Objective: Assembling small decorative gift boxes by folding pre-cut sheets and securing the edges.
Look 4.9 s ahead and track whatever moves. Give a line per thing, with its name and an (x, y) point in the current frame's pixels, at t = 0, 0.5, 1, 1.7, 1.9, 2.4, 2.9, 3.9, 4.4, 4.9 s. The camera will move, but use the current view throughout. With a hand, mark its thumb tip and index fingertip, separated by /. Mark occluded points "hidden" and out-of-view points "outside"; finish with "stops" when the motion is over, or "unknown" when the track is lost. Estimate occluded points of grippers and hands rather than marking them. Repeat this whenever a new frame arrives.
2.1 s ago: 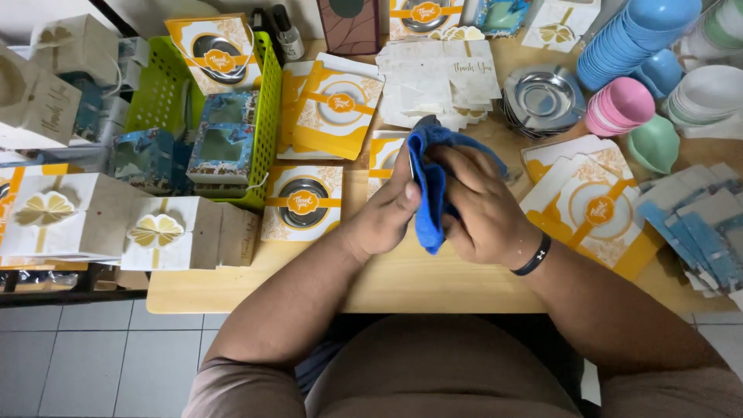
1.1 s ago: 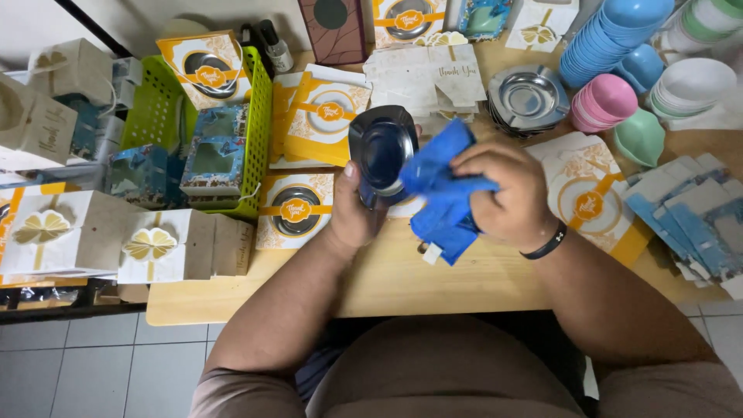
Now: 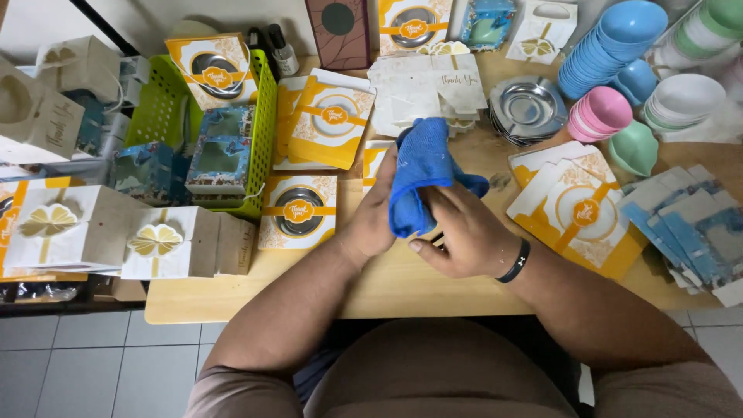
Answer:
shiny metal ashtray: (403, 142) (416, 164) (404, 156) (402, 159) (405, 159) (410, 157) (417, 168) (419, 171) (401, 157) (412, 165)
blue cleaning cloth: (423, 174) (467, 206) (433, 197) (466, 168) (433, 208) (430, 207) (437, 198) (464, 185) (448, 191) (449, 192)
left hand: (399, 180)/(412, 134) (445, 222)/(409, 127) (401, 188)/(402, 131) (400, 170)/(399, 131) (410, 176)/(403, 131) (408, 180)/(396, 127) (419, 190)/(421, 135) (417, 197)/(422, 131) (400, 180)/(397, 121) (423, 198)/(412, 128)
right hand: (415, 238)/(409, 194) (440, 225)/(437, 223) (429, 219)/(427, 213) (462, 168)/(471, 166) (433, 206)/(433, 210) (435, 208)/(421, 201) (449, 202)/(425, 190) (475, 163)/(474, 131) (465, 173)/(456, 150) (457, 179)/(453, 143)

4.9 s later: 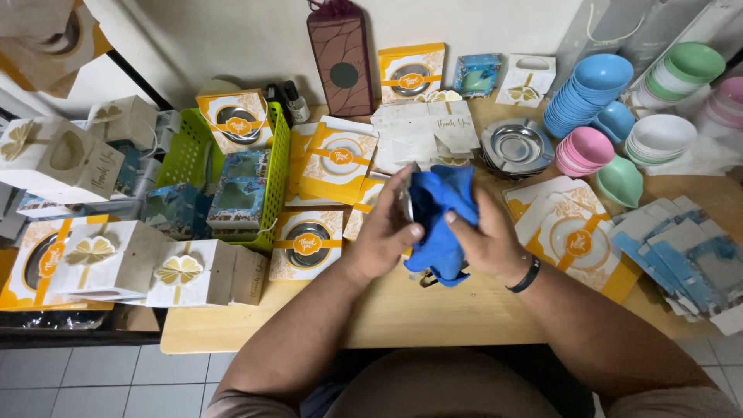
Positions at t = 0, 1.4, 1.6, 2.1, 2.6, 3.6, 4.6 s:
shiny metal ashtray: (410, 197) (407, 196) (405, 200) (412, 208) (501, 154) (465, 222) (486, 192)
blue cleaning cloth: (441, 221) (448, 241) (505, 255) (500, 250) stops
orange and white window gift box: (365, 209) (365, 209) (365, 209) (365, 209) (393, 209) (405, 183) (419, 203)
left hand: (420, 227)/(409, 165) (387, 210)/(408, 173) (369, 192)/(426, 179) (379, 205)/(429, 194) (394, 203)/(363, 156) (423, 228)/(381, 156) (400, 204)/(397, 174)
right hand: (451, 210)/(446, 177) (452, 250)/(429, 246) (469, 217)/(467, 239) (437, 221)/(448, 164) (526, 146)/(527, 149) (466, 199)/(448, 179) (508, 170)/(500, 155)

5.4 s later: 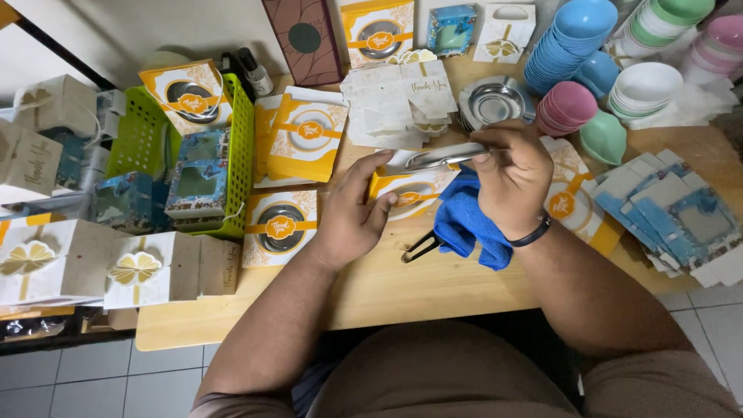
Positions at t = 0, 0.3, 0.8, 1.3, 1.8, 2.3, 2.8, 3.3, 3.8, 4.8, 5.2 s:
shiny metal ashtray: (443, 157) (421, 161) (412, 166) (404, 197) (403, 191) (400, 188) (401, 193) (403, 194) (403, 192) (420, 164) (419, 160)
orange and white window gift box: (410, 189) (410, 195) (407, 196) (404, 194) (403, 186) (400, 183) (401, 188) (402, 188) (403, 187) (420, 162) (418, 157)
left hand: (390, 192)/(389, 154) (389, 193)/(385, 152) (389, 190)/(380, 148) (384, 188)/(373, 150) (377, 179)/(378, 168) (372, 171)/(367, 156) (374, 172)/(374, 167) (374, 172)/(373, 169) (379, 175)/(377, 174) (396, 212)/(371, 131) (387, 180)/(371, 136)
right hand: (478, 146)/(476, 138) (463, 148)/(453, 118) (454, 147)/(447, 119) (443, 167)/(440, 147) (442, 163)/(431, 157) (438, 160)/(428, 148) (434, 158)/(429, 156) (432, 162)/(427, 160) (428, 167)/(427, 162) (465, 131)/(461, 119) (453, 143)/(457, 110)

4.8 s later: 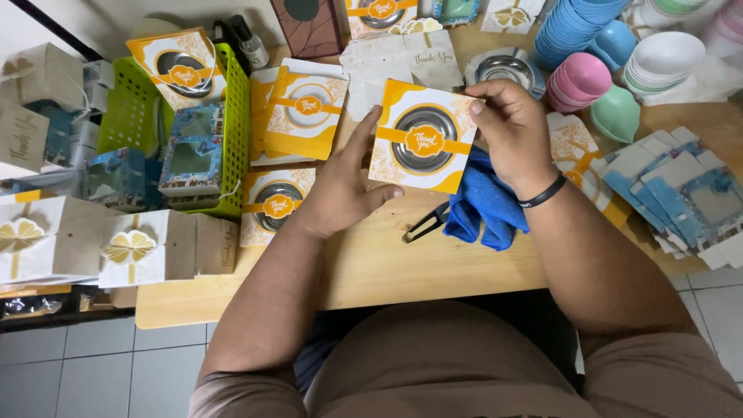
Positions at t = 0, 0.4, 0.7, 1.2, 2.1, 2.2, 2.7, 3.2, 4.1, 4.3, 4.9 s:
shiny metal ashtray: (424, 139) (423, 135) (409, 115) (374, 139) (280, 206) (275, 207) stops
orange and white window gift box: (424, 137) (423, 131) (411, 112) (376, 141) (280, 209) (275, 209) stops
black thread snips: (425, 224) (425, 224) (425, 224) hidden hidden hidden hidden (434, 225) (421, 163) (432, 147) (462, 106)
left hand: (398, 189)/(373, 103) (389, 156)/(373, 109) (381, 148)/(352, 99) (428, 277)/(462, 255) (374, 259)/(397, 256) (374, 256)/(394, 254) (378, 237)/(400, 226) (434, 206)/(436, 191) (427, 177)/(443, 190) (433, 165)/(454, 179) (435, 192)/(443, 176)
right hand: (472, 104)/(468, 92) (459, 117)/(464, 81) (444, 132)/(439, 98) (414, 150)/(417, 98) (305, 256)/(287, 163) (298, 256)/(281, 165) (372, 229)/(357, 174) (441, 229)/(435, 205) (442, 173)/(446, 186) (450, 136)/(424, 129) (483, 83)/(447, 92)

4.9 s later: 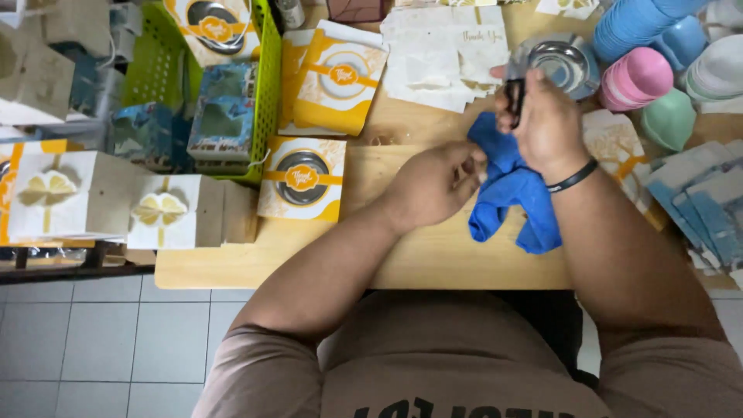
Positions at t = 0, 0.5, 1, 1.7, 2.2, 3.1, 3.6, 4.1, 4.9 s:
black thread snips: (515, 91) (475, 116) (485, 114) (482, 122) (479, 130) (472, 135) (449, 116) (443, 101) (470, 36)
flat white Thank You box sheet: (450, 42) (450, 42) (450, 42) (450, 42) (450, 42) (450, 42) (450, 42) (453, 37) (445, 17)
left hand: (472, 180)/(483, 163) (485, 206)/(491, 172) (479, 207)/(488, 175) (478, 208)/(489, 172) (479, 216)/(488, 185) (480, 209)/(482, 180) (479, 204)/(487, 169) stops
right hand: (541, 67)/(496, 73) (470, 123)/(459, 120) (472, 116)/(471, 123) (468, 118)/(457, 127) (464, 127)/(458, 125) (456, 129)/(452, 130) (459, 121)/(449, 104) (456, 99)/(454, 89) (471, 35)/(475, 38)

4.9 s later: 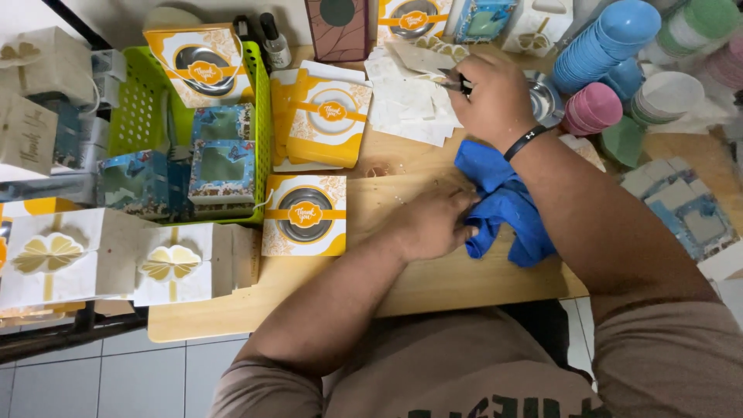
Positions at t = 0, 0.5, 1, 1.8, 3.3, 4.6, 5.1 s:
black thread snips: (454, 81) (445, 90) (422, 142) (582, 1) (472, 173) hidden hidden
flat white Thank You box sheet: (425, 62) (423, 69) (435, 85) (460, 36) (441, 115) (478, 173) (461, 147)
left hand: (476, 233)/(479, 197) (476, 234)/(479, 198) (475, 233)/(477, 199) (479, 205)/(474, 168) (404, 147)/(403, 127) (440, 167)/(435, 154) (406, 152)/(406, 153)
right hand: (455, 81)/(459, 83) (433, 98)/(446, 82) (431, 134)/(434, 136) outside/(563, 17) (477, 150)/(482, 160) (513, 148)/(504, 141) (535, 156)/(505, 119)

